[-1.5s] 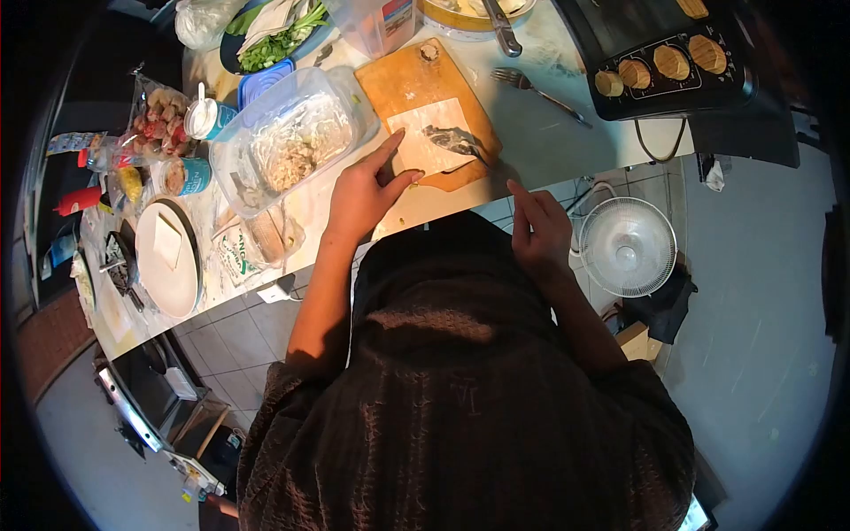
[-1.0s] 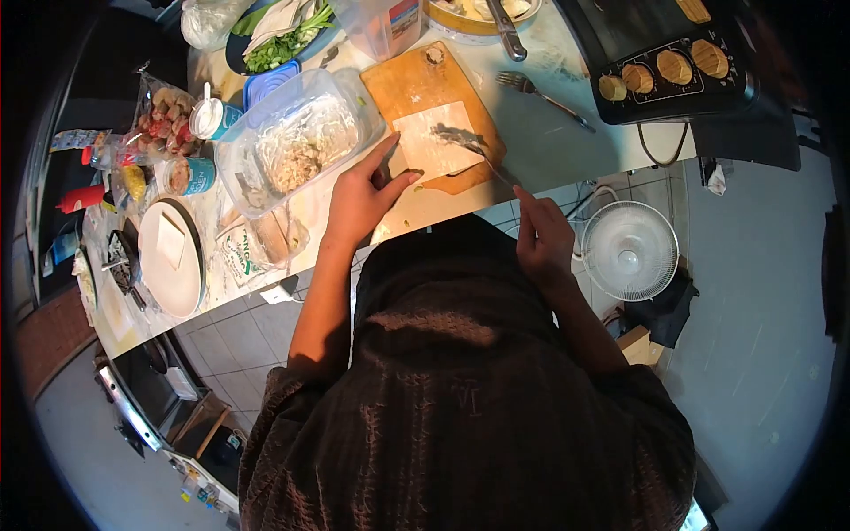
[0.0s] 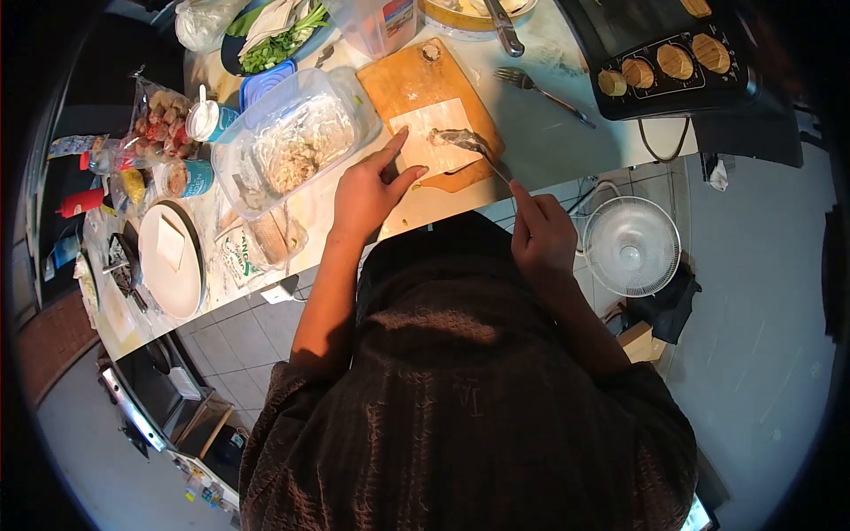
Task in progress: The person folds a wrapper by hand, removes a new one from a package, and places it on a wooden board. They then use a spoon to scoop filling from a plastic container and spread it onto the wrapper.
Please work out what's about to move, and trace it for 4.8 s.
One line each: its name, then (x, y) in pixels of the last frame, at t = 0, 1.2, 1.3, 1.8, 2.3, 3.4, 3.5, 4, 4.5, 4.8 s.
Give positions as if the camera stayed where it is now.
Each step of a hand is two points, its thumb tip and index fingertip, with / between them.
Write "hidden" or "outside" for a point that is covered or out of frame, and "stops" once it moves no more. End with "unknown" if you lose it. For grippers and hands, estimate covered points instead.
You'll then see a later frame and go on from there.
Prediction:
metal spoon: (482, 153) (475, 152) (477, 151) (481, 149) (484, 152) (418, 107) (350, 117) (283, 154) (269, 166) (264, 175)
left hand: (423, 176)/(407, 133) (420, 181)/(404, 135) (420, 180)/(403, 134) (420, 180)/(403, 134) (419, 180)/(403, 134) (317, 203)/(313, 200) (260, 198)/(262, 204) (227, 186)/(229, 187) (229, 187)/(229, 180) (224, 187)/(227, 179)
right hand: (519, 215)/(514, 185) (520, 207)/(515, 186) (519, 208)/(511, 185) (523, 208)/(517, 186) (527, 205)/(521, 184) (483, 139)/(476, 123) (419, 128)/(408, 115) (330, 146)/(329, 147) (290, 170)/(295, 170) (282, 159)/(289, 163)

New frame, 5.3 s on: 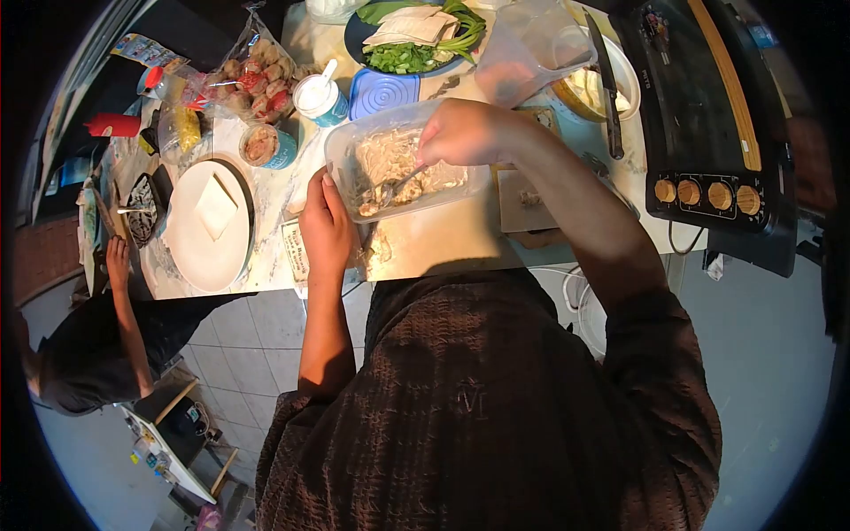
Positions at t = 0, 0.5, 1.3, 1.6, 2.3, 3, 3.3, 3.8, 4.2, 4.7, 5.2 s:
metal spoon: (404, 181) (434, 173) (424, 178) (432, 167) (469, 145) (567, 217) stops
left hand: (328, 179)/(328, 168) (332, 178)/(331, 170) (332, 180)/(331, 169) (330, 177)/(331, 166) (334, 178)/(332, 168) (424, 177)/(415, 160) (392, 185)/(398, 180) (438, 208)/(446, 208) (452, 210)/(460, 210) stops
right hand: (422, 160)/(422, 160) (465, 168)/(468, 164) (462, 174)/(456, 173) (462, 151)/(455, 154) (529, 163)/(520, 158) (590, 270)/(592, 251) (585, 268)/(586, 253) (578, 269)/(582, 254) (575, 265)/(576, 252) (575, 263)/(575, 251) (581, 268)/(580, 255)

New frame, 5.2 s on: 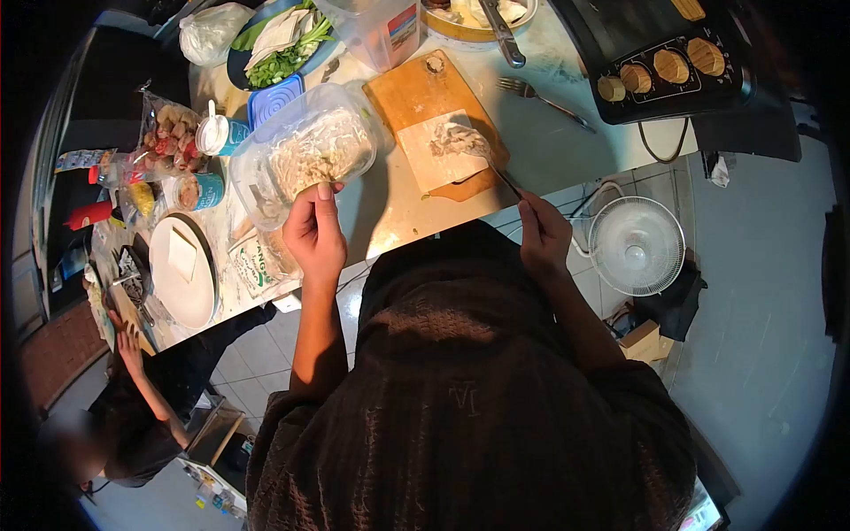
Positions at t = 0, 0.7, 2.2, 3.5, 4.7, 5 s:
metal spoon: (486, 159) (488, 160) (489, 154) (281, 144) (280, 143) (294, 170)
left hand: (323, 189)/(337, 188) (325, 185)/(335, 187) (336, 185)/(346, 186) (240, 202)/(243, 195) (240, 202)/(245, 191) (244, 206)/(252, 194)
right hand: (524, 205)/(519, 191) (524, 205)/(519, 191) (524, 200)/(518, 185) (347, 157)/(328, 145) (331, 148)/(323, 138) (327, 150)/(328, 151)

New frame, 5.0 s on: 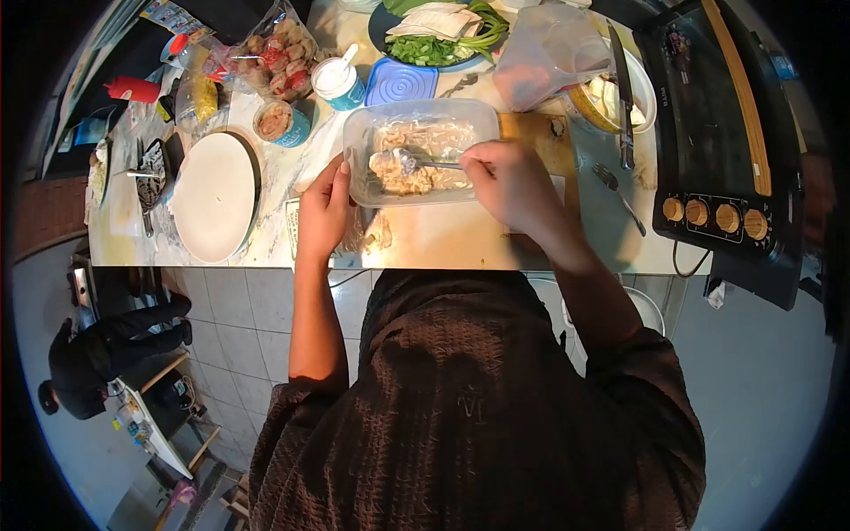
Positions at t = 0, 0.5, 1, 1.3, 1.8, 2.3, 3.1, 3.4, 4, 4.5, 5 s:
metal spoon: (425, 163) (404, 152) (439, 177) (416, 164) (416, 176) (416, 181) (464, 152) (572, 178) (589, 224) (594, 218) (601, 232)
clear plastic container of filling: (420, 151) (419, 155) (428, 153) (430, 151) (431, 151) (433, 160) (435, 159) (428, 155) (439, 155) stops
left hand: (344, 168)/(349, 158) (350, 176)/(349, 159) (353, 175)/(348, 153) (355, 173)/(351, 151) (356, 172)/(353, 152) (353, 171)/(354, 156) (354, 169)/(356, 158) (356, 166)/(355, 156) (482, 211)/(488, 202) (528, 222)/(513, 182) (531, 225)/(516, 180)
right hand: (469, 165)/(465, 165) (428, 160)/(427, 160) (482, 176)/(478, 178) (454, 170)/(459, 173) (453, 173)/(444, 172) (461, 177)/(454, 174) (524, 171)/(513, 165) (598, 215)/(586, 207) (615, 253)/(609, 241) (621, 237)/(617, 230) (625, 259)/(623, 250)

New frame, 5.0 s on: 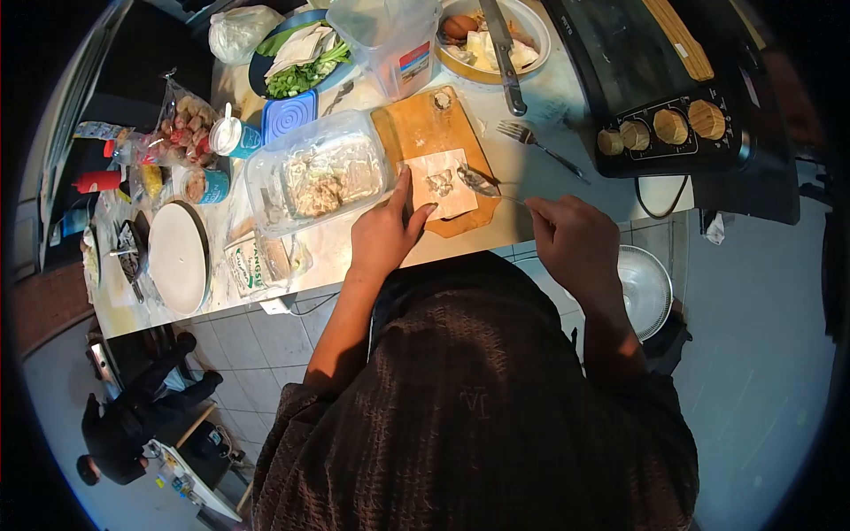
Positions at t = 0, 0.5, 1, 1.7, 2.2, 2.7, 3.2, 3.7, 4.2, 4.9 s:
metal spoon: (498, 194) (493, 195) (484, 180) (489, 184) (493, 179) (496, 179) (500, 236) (501, 227) (526, 202) (516, 180)
left hand: (431, 209)/(404, 169) (430, 214)/(404, 166) (429, 218)/(404, 168) (428, 218)/(403, 167) (427, 220)/(403, 168) (427, 220)/(403, 167) (428, 219)/(403, 167) (428, 218)/(404, 167) (418, 171)/(411, 150) (432, 162)/(420, 159)
right hand: (538, 215)/(535, 205) (525, 218)/(524, 211) (514, 199)/(512, 195) (521, 200)/(518, 200) (523, 198)/(520, 195) (529, 199)/(525, 198) (535, 255)/(533, 252) (532, 247)/(532, 243) (565, 228)/(563, 221) (556, 200)/(555, 195)

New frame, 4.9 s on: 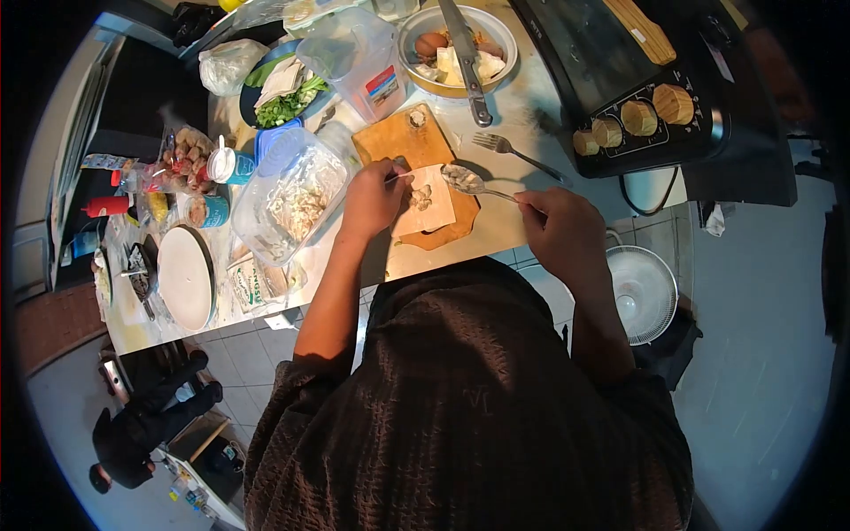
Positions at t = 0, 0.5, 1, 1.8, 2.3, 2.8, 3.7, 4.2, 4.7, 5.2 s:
metal spoon: (483, 190) (480, 182) (477, 189) (418, 170) (283, 218) (292, 187) (318, 194) (323, 165) (313, 184) (285, 218)
clear plastic container of filling: (294, 195) (294, 195) (294, 195) (294, 195) (253, 211) (242, 214) (256, 208) stops
square dough wrapper: (422, 199) (420, 187) (419, 190) (407, 196) (376, 207) stops
left hand: (409, 179)/(398, 177) (397, 179)/(389, 186) (398, 184)/(389, 189) (382, 212)/(366, 219) (266, 269)/(285, 281) (268, 256)/(280, 273) (264, 252)/(277, 265) stops
right hand: (524, 206)/(524, 201) (518, 195)/(515, 192) (513, 200)/(512, 204) (475, 181)/(471, 177) (298, 197)/(305, 195) (298, 161)/(309, 154) (335, 170)/(339, 169) (344, 144)/(347, 143) (334, 162)/(337, 158) (295, 202)/(297, 199)

